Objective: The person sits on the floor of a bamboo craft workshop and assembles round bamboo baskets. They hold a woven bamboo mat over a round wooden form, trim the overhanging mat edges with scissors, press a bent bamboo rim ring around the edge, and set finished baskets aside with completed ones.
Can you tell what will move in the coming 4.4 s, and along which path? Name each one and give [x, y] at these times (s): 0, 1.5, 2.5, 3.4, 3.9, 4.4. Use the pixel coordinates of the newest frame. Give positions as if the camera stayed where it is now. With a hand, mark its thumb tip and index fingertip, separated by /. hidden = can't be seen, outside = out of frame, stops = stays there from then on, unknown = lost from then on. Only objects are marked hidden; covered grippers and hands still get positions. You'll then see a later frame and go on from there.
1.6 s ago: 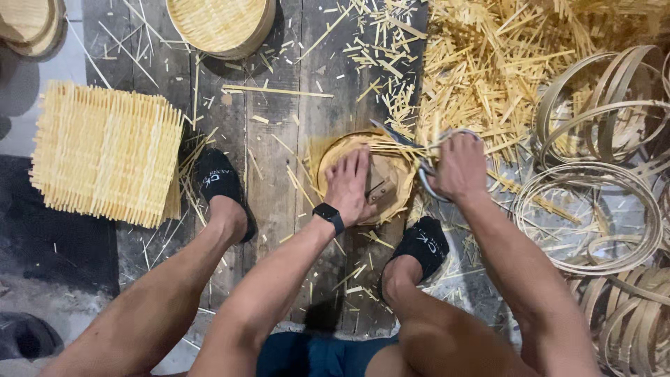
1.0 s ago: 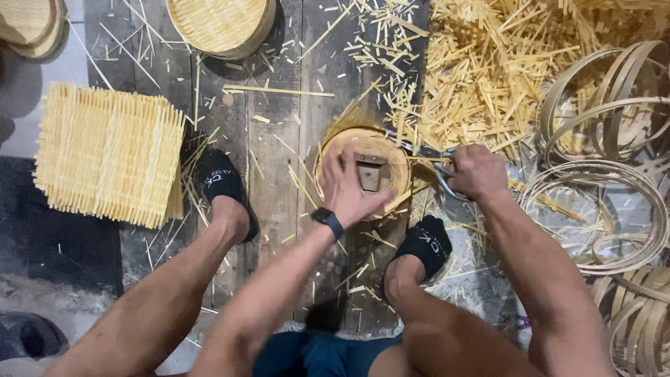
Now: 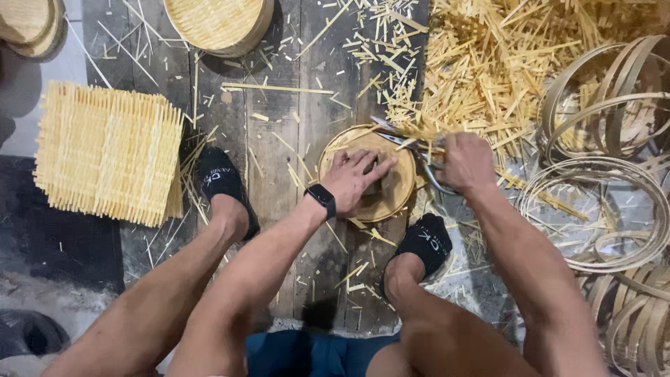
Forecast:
metal scissors: [419, 150] [480, 146] stops
round wooden form with handle: [368, 174] [382, 185] [377, 176] [413, 201] [431, 190] [427, 196]
round woven bamboo basket: [366, 173] [379, 184] [377, 176] [352, 159] [336, 153] outside
left hand: [358, 202]/[395, 159] [387, 134]/[386, 132] [357, 207]/[362, 202] [323, 126]/[325, 122] [383, 184]/[373, 159] [235, 43]/[237, 19]
right hand: [436, 162]/[457, 152] [413, 169]/[418, 175] [404, 205]/[400, 209] [448, 200]/[417, 186] [466, 206]/[447, 190] [462, 213]/[450, 197]

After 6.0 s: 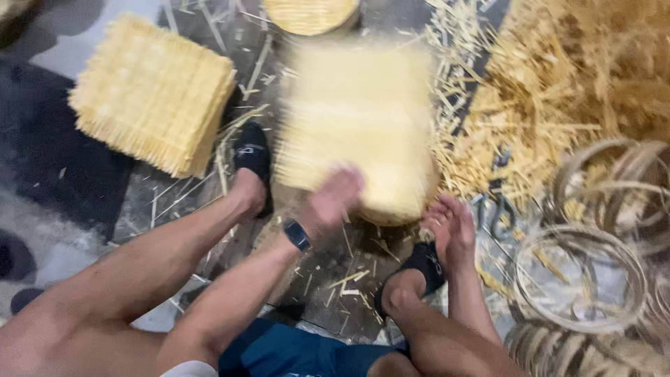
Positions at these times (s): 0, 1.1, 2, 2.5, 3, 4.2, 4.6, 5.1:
woven bamboo mat: [356, 128] [380, 188] stops
thin bamboo rim ring: hidden hidden outside outside outside [405, 189] [390, 188] [388, 192]
left hand: [338, 187]/[347, 179] [333, 155]/[310, 128] [327, 145]/[309, 116] [518, 282]/[513, 254] [426, 210]/[401, 273] [330, 127]/[331, 152] [347, 161]/[344, 156] [344, 172]/[341, 164]
right hand: [455, 209]/[439, 203] [647, 248]/outside outside outside [421, 300]/[435, 295] [510, 221]/[473, 235] [440, 198]/[446, 193] [436, 202]/[440, 198]

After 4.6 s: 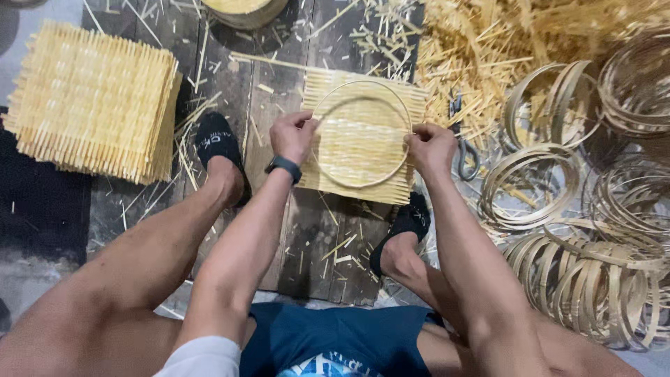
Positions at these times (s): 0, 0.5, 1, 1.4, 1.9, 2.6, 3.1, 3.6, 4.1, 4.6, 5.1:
metal scissors: [463, 149] [463, 149] [463, 149] [463, 149] [463, 149] [463, 149] [463, 149] [463, 149] [463, 149] [463, 149] [453, 136]
woven bamboo mat: [358, 136] [358, 136] [358, 136] [358, 136] [359, 130] [366, 116] [354, 128] [353, 127] [346, 128] [390, 125] [369, 146]
thin bamboo rim ring: [361, 134] [361, 140] [352, 141] [349, 146] [360, 137] [362, 121] [357, 123] [356, 123] [347, 125] [392, 126] [373, 143]
left hand: [315, 116]/[311, 112] [315, 130]/[310, 123] [311, 131]/[305, 124] [308, 137]/[302, 131] [359, 88]/[361, 84] [363, 68]/[362, 74] [368, 64]/[361, 71] [325, 80]/[318, 79] [321, 78]/[322, 94] [371, 121]/[375, 102] [385, 170]/[368, 119]
right hand: [409, 134]/[413, 128] [406, 139]/[409, 135] [396, 134]/[401, 132] [395, 139]/[399, 136] [323, 180]/[332, 140] [333, 157]/[333, 135] [377, 76]/[378, 94] [339, 65]/[348, 74] [333, 68]/[346, 81] [484, 154]/[493, 151] [452, 163]/[472, 150]

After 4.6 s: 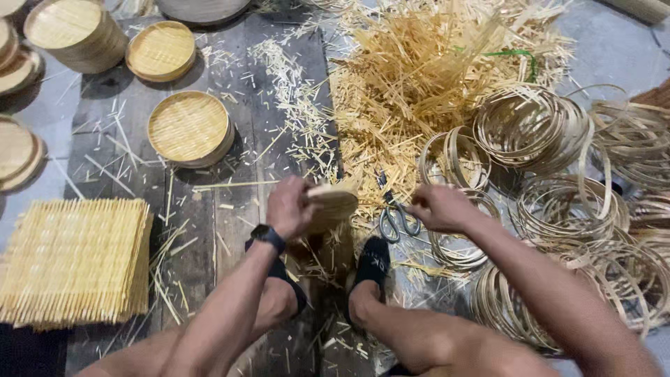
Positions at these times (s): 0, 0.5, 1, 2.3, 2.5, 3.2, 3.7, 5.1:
metal scissors: [389, 206] [392, 202] [402, 239] [370, 217] [358, 213] [366, 219] [357, 211] [367, 211]
woven bamboo mat: [329, 207] [322, 227] [321, 216] [321, 224] stops
thin bamboo rim ring: [329, 207] [322, 224] [321, 214] [322, 221] stops
left hand: [311, 208]/[310, 193] [338, 244]/[311, 207] [331, 234]/[315, 190] [332, 248]/[333, 204] [324, 250]/[338, 206] [344, 225]/[317, 196] [340, 241]/[333, 205] [331, 248]/[334, 211]
right hand: [405, 210]/[414, 205] [396, 223]/[409, 208] [391, 241]/[400, 243] [373, 213]/[384, 206] [370, 216]/[383, 203] [371, 220]/[381, 212] [370, 213]/[382, 204] [371, 218]/[380, 213]

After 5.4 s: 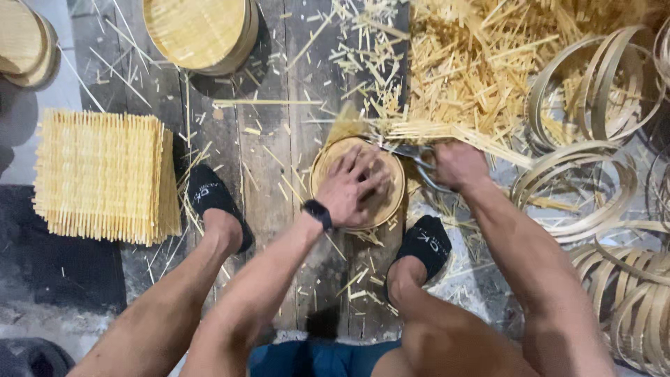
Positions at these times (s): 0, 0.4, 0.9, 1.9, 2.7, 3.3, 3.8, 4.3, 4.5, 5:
metal scissors: [414, 154] [423, 153] [424, 156] [489, 131] [526, 81] [466, 140] stops
round wooden form with handle: [359, 183] [364, 179] [361, 181] [354, 180] [381, 183] [374, 197] [371, 197] [373, 193] [376, 182] [372, 181]
woven bamboo mat: [357, 181] [361, 179] [360, 181] [353, 180] [376, 185] [374, 197] [372, 197] [373, 193] [376, 183] [372, 181]
thin bamboo rim ring: [357, 183] [361, 179] [360, 181] [353, 180] [368, 182] [374, 197] [372, 197] [373, 193] [376, 183] [372, 181]
left hand: [375, 212]/[383, 168] [391, 199]/[372, 156] [375, 215]/[381, 170] [381, 192]/[374, 168] [437, 25]/[418, 23] [387, 151]/[382, 145] [348, 145]/[344, 146] [339, 169]/[335, 165] [341, 196]/[349, 192] [343, 207]/[348, 202]
right hand: [431, 168]/[444, 162] [433, 164]/[450, 151] [434, 164]/[450, 148] [457, 134]/[481, 153] [510, 88]/[534, 101] [405, 183]/[408, 182] [405, 200]/[408, 201] [411, 200]/[409, 204] [410, 207]/[403, 209] [402, 210]/[396, 216]

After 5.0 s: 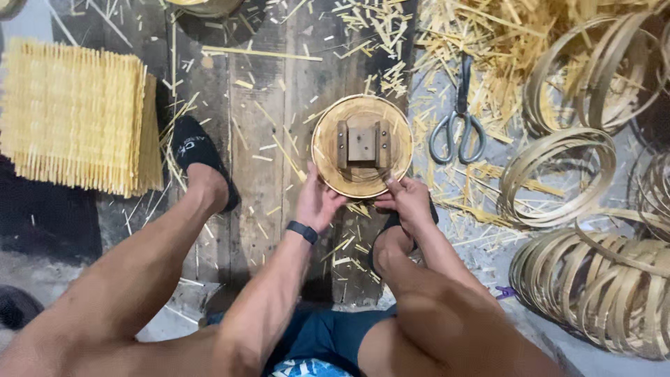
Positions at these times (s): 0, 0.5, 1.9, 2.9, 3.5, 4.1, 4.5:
metal scissors: [461, 113] [461, 113] [418, 161] [452, 147] stops
round wooden form with handle: [362, 146] [342, 163] [349, 157] [359, 164] [377, 163] [367, 159] [373, 172]
woven bamboo mat: [362, 146] [341, 161] [346, 157] [360, 163] [370, 150] [367, 145] [372, 157]
thin bamboo rim ring: [362, 146] [342, 161] [346, 157] [360, 163] [370, 151] [366, 146] [371, 158]
left hand: [330, 171]/[336, 167] [335, 111]/[332, 93] [357, 180]/[368, 127] [370, 118]/[364, 111] [335, 147]/[331, 132] [315, 127]/[322, 126] [337, 138]/[336, 132]
right hand: [389, 179]/[383, 185] [444, 128]/[463, 120] [427, 183]/[447, 173] [388, 146]/[397, 144] [359, 165]/[388, 149] [355, 176]/[375, 156] [348, 180]/[378, 158]

